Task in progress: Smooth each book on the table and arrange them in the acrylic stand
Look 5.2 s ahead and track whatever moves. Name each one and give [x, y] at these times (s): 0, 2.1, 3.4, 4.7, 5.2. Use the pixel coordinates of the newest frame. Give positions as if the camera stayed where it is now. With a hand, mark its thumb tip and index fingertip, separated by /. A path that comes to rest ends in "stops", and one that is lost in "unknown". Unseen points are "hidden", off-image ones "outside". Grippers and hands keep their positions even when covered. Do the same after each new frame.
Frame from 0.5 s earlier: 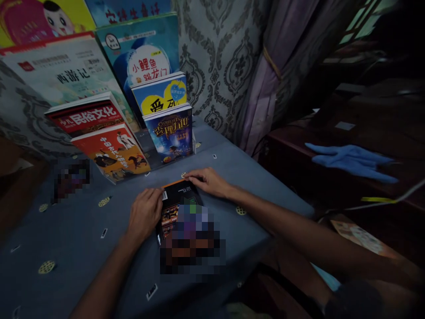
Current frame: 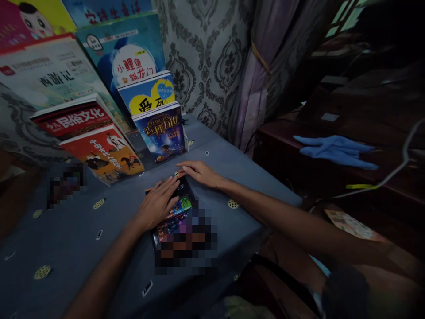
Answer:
black and orange animal book with lion cover: [173, 215] [173, 215] [173, 215] [174, 208] [163, 200]
left hand: [178, 197]/[181, 183] [175, 209]/[184, 197] [156, 192]/[161, 178] [140, 191]/[161, 192] [123, 185]/[128, 183]
right hand: [181, 168]/[173, 166] [178, 173]/[177, 178] [172, 284]/[157, 257] [181, 202]/[176, 193] [175, 191]/[189, 195]

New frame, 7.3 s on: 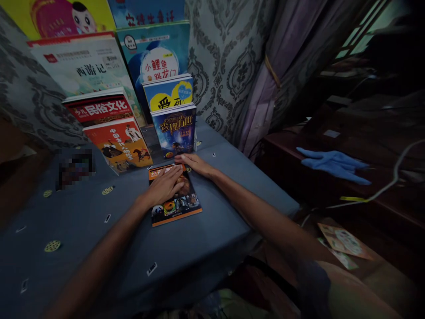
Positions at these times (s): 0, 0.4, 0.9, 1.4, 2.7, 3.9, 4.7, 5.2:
left hand: [183, 183]/[184, 170] [190, 196]/[196, 185] [192, 217]/[203, 208] [171, 186]/[179, 179] [151, 179]/[158, 173] [154, 181]/[160, 175] [154, 180]/[159, 175] [165, 181]/[165, 172]
right hand: [178, 155]/[173, 158] [177, 156]/[173, 161] [176, 160]/[174, 165] [175, 166]/[171, 169] [168, 260]/[155, 228] [182, 218]/[172, 209] [182, 170]/[176, 170] [181, 176]/[178, 171]

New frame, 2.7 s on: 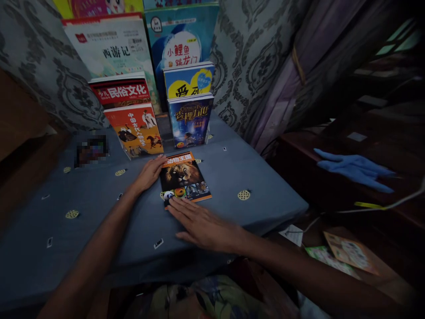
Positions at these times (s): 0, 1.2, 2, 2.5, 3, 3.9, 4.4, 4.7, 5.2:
left hand: [161, 165]/[168, 161] [165, 167]/[171, 163] [165, 167]/[169, 163] [175, 169]/[175, 161] [187, 168]/[187, 159] [187, 163]/[191, 156] [189, 164]/[195, 157] [191, 166]/[197, 160] [191, 165]/[198, 160]
right hand: [175, 238]/[164, 208] [191, 203]/[181, 195] [193, 160]/[187, 159] [191, 165]/[188, 160] [191, 166]/[185, 159] [191, 170]/[185, 159] [194, 175]/[187, 166] [195, 177]/[188, 168] [197, 217]/[190, 174]

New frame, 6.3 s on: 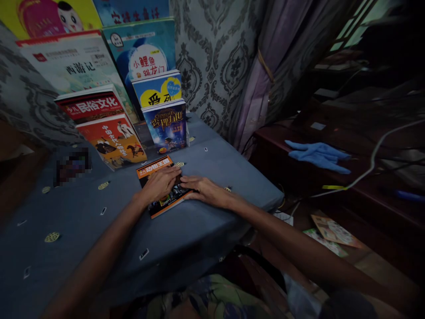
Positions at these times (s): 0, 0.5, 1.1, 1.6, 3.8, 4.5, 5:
black and orange animal book with lion cover: [161, 186] [162, 185] [163, 185] [163, 185] [158, 191] [121, 151] [148, 202]
left hand: [175, 178]/[182, 172] [179, 186]/[186, 178] [184, 197]/[193, 189] [181, 208]/[191, 196] [139, 182]/[137, 172] [99, 162]/[104, 152] [128, 235]/[149, 221]
right hand: [182, 199]/[176, 187] [183, 200]/[186, 194] [187, 203]/[186, 200] [193, 206]/[188, 205] [164, 182]/[164, 175] [146, 150]/[146, 147] [173, 197]/[158, 203]

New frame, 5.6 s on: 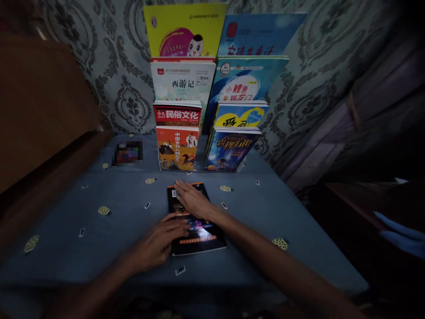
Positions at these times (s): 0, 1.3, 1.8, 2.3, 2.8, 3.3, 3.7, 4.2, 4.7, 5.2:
black and orange animal book with lion cover: [194, 218] [194, 218] [194, 218] [194, 218] [194, 218] [194, 218] [192, 210] [191, 205] stops
left hand: [168, 240]/[191, 237] [196, 197]/[202, 189] [199, 197]/[205, 189] [201, 199]/[206, 189] [202, 204]/[208, 197] [205, 217]/[216, 210] [211, 223]/[219, 216] [212, 230]/[222, 226] [201, 249]/[212, 236] [173, 252]/[189, 239]
right hand: [178, 196]/[173, 186] [198, 197]/[195, 184] [204, 204]/[197, 192] [206, 233]/[202, 209] [211, 255]/[207, 217] [212, 250]/[213, 211] [213, 237]/[213, 205] [216, 234]/[213, 210] [218, 252]/[212, 226] [186, 259]/[178, 234]

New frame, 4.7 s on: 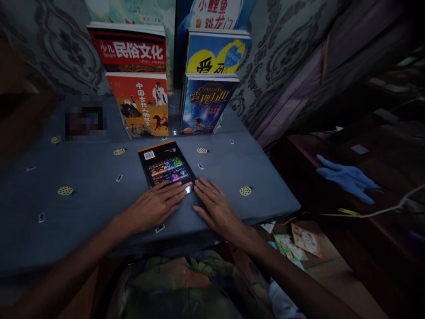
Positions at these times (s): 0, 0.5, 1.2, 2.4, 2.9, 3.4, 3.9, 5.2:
black and orange animal book with lion cover: [167, 170] [167, 170] [175, 208] [156, 152] [133, 96] [144, 99] [146, 113] [146, 113]
left hand: [179, 207]/[189, 194] [151, 215]/[166, 201] [151, 243]/[158, 202] [122, 148]/[124, 137] [88, 75]/[105, 82] [108, 85]/[120, 99] [117, 101]/[119, 97] [117, 108]/[123, 104]
right hand: [195, 206]/[188, 185] [165, 218]/[155, 199] [194, 236]/[180, 197] [181, 151]/[174, 141] [162, 100]/[153, 90] [167, 100]/[161, 97] [169, 114]/[168, 106] [169, 117]/[164, 113]

